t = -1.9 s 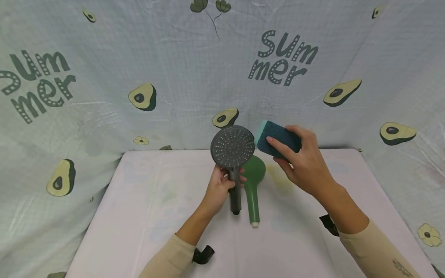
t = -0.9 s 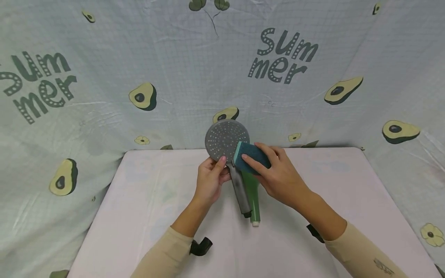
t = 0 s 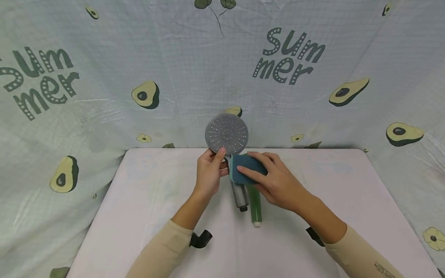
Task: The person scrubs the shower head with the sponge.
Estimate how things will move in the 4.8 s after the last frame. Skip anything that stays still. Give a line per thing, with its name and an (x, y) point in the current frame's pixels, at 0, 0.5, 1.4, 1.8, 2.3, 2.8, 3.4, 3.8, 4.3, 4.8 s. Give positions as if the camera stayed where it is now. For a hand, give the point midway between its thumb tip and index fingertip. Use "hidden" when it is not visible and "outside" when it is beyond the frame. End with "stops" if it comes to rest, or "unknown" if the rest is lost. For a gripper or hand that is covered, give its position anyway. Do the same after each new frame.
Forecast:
blue and teal sponge: (248, 169) (245, 204) (249, 176) (246, 170) (258, 156) (253, 191) (240, 185) (245, 174) (244, 203) (249, 167)
left hand: (221, 146) (222, 140) (226, 147) (225, 147) (227, 147) (225, 143) (227, 139) (227, 139) (220, 137) (219, 146)
right hand: (242, 180) (242, 210) (242, 183) (241, 179) (251, 166) (247, 199) (240, 192) (241, 184) (243, 212) (245, 171)

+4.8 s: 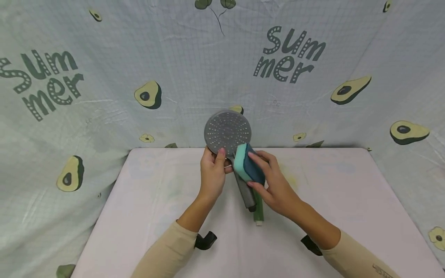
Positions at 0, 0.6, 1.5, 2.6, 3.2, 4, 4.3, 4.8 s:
dark gray shower head: (232, 149) (226, 145) (225, 144) (223, 150) (221, 152) (226, 155) (236, 157) (234, 155)
blue and teal sponge: (250, 165) (254, 191) (255, 200) (276, 176) (283, 170) (274, 170) (263, 158) (252, 161)
left hand: (220, 145) (215, 139) (214, 139) (209, 140) (218, 144) (223, 148) (231, 153) (231, 153)
right hand: (246, 170) (252, 193) (249, 208) (271, 183) (277, 177) (268, 177) (257, 164) (247, 170)

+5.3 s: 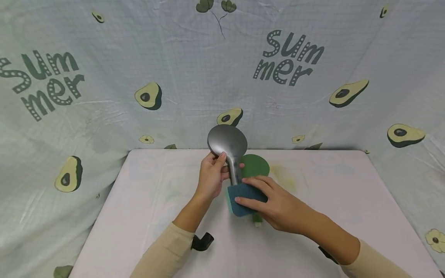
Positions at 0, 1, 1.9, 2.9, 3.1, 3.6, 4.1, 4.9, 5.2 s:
dark gray shower head: (230, 156) (233, 156) (232, 156) (231, 152) (233, 153) (224, 147) (224, 149) (222, 145) (220, 145)
blue and teal sponge: (246, 198) (242, 189) (245, 176) (249, 181) (251, 163) (253, 194) (235, 202) (246, 198) (240, 201)
left hand: (224, 149) (229, 154) (224, 151) (224, 149) (225, 150) (216, 140) (215, 142) (212, 137) (209, 137)
right hand: (242, 205) (241, 196) (241, 183) (247, 179) (250, 163) (252, 194) (232, 208) (241, 207) (236, 208)

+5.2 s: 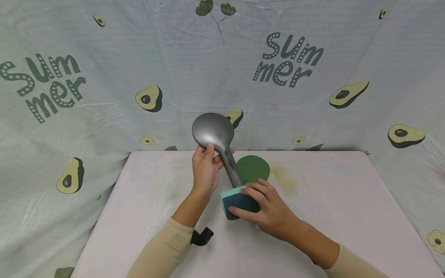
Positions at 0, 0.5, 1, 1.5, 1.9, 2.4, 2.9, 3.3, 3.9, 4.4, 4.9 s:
dark gray shower head: (220, 147) (220, 148) (217, 149) (221, 151) (217, 155) (207, 168) (198, 180) (193, 183) stops
blue and teal sponge: (240, 202) (251, 197) (254, 205) (253, 201) (268, 188) (282, 178) (295, 176) (304, 171) (312, 165) (311, 169) (313, 174)
left hand: (209, 138) (209, 138) (207, 140) (211, 143) (207, 147) (199, 161) (191, 174) (183, 175) (179, 177) (178, 175) unknown
right hand: (236, 210) (246, 204) (249, 210) (250, 210) (263, 196) (275, 185) (288, 182) (297, 175) (306, 167) (306, 169) unknown

